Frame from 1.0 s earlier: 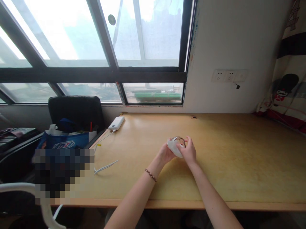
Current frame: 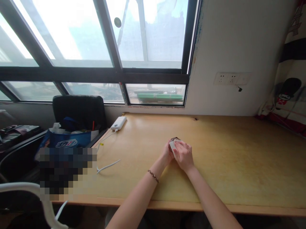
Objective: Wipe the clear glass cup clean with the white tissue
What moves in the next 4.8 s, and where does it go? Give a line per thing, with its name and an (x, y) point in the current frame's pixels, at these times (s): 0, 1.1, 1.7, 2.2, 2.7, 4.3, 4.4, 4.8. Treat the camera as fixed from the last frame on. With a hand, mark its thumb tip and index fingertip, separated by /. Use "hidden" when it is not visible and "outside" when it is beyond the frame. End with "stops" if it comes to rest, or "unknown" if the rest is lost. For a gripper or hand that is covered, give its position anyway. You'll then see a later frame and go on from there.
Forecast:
white tissue: (173, 147) (191, 147) (178, 147) (180, 149) (179, 147) (180, 148) (182, 148) (184, 148)
left hand: (170, 140)/(177, 142) (169, 140)/(177, 141) (168, 140)/(174, 140) (171, 141)/(172, 136) unknown
right hand: (174, 149)/(173, 143) (199, 143)/(195, 140) (176, 149)/(173, 144) (179, 146)/(175, 145) (184, 143)/(178, 141) (183, 143)/(179, 142) (185, 143)/(183, 141) (187, 142)/(184, 140)

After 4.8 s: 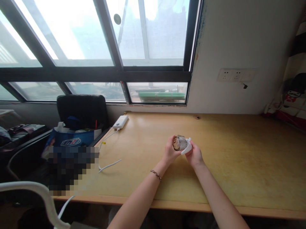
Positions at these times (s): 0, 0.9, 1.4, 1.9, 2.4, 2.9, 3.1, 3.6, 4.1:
clear glass cup: (179, 143) (175, 146) (175, 145) (172, 144) (170, 143) (174, 147) (174, 147) (170, 138) hidden
white tissue: (186, 147) (178, 150) (178, 152) (183, 150) (187, 146) (182, 150) stops
left hand: (185, 150)/(177, 136) (171, 138)/(175, 145) (170, 138)/(176, 142) (166, 137)/(176, 140) (164, 137)/(175, 140) (171, 139)/(182, 144) (170, 138)/(180, 143) (167, 137)/(170, 134) unknown
right hand: (189, 141)/(186, 139) (179, 148)/(173, 145) (178, 148)/(174, 153) (187, 142)/(184, 145) (195, 140)/(188, 140) (183, 144)/(177, 141) (183, 143)/(177, 140) (182, 143)/(178, 140) (188, 140)/(180, 139)

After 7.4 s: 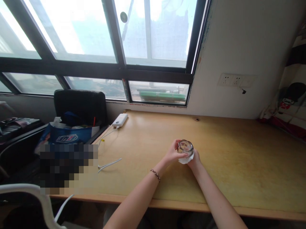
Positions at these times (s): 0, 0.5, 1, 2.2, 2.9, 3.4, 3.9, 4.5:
clear glass cup: (185, 148) (185, 148) (176, 143) (176, 141) (174, 142) (174, 141) (179, 142) (181, 143)
white tissue: (186, 158) hidden hidden (179, 142) (180, 141) (178, 142) (183, 141) (184, 151)
left hand: (188, 156)/(183, 142) (185, 151)/(184, 142) (169, 138)/(176, 138) (171, 138)/(177, 138) (167, 138)/(176, 138) (169, 137)/(178, 139) (182, 148)/(178, 137) (186, 152)/(175, 133)

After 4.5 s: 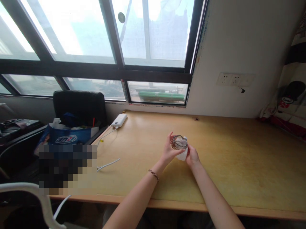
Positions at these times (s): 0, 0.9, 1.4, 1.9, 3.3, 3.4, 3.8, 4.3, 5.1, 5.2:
clear glass cup: (179, 142) (179, 140) (175, 137) (173, 138) (223, 136) (225, 136) (224, 135) (222, 134) (225, 135) (225, 135)
white tissue: (182, 151) (181, 152) (178, 153) hidden (225, 147) (226, 147) (226, 145) (227, 144) (184, 155) (184, 153)
left hand: (184, 151)/(173, 133) (183, 149)/(175, 133) (178, 145)/(172, 132) (174, 141)/(172, 135) (181, 146)/(182, 142) (181, 146)/(182, 142) (180, 146)/(182, 143) (180, 147)/(182, 144) (180, 148)/(179, 148) (179, 146)/(177, 146)

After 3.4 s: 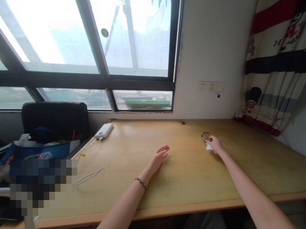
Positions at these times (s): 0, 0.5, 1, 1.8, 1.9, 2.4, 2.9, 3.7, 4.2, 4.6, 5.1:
white tissue: (209, 147) (209, 145) (210, 145) (170, 159) (170, 157) (170, 150) (170, 154) (168, 151) (168, 150) (168, 150) (170, 158)
left hand: (166, 151)/(168, 147) (165, 151)/(167, 148) (166, 151)/(168, 148) (166, 153)/(166, 153) (165, 151)/(164, 151) (161, 149)/(159, 150) (168, 153)/(169, 152) (162, 150)/(162, 149) (162, 148)/(161, 149) (163, 147)/(161, 144) (167, 152)/(166, 152)
right hand: (206, 141)/(208, 140) (207, 140)/(209, 140) (206, 140)/(208, 138) (173, 151)/(172, 150) (173, 150)/(173, 150) (176, 148)/(176, 146) (177, 147)/(176, 146) (177, 151)/(177, 150) (174, 150)/(175, 150) (173, 151)/(174, 145) (171, 153)/(171, 151)

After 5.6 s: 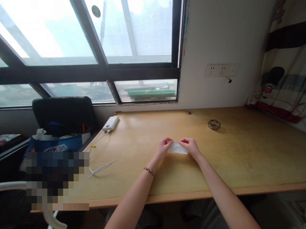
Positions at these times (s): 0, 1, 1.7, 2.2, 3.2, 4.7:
white tissue: (177, 148) (178, 142) (180, 151) (180, 144) (181, 143) (223, 142)
left hand: (174, 141)/(174, 143) (171, 139)/(171, 138) (180, 152)/(180, 153) (179, 144)/(181, 148) (176, 142)/(174, 146) (172, 140)/(171, 145)
right hand: (179, 143)/(180, 144) (185, 137)/(186, 139) (186, 136)/(183, 139) (179, 143)/(177, 143) (188, 135)/(187, 136) (214, 146)/(213, 141)

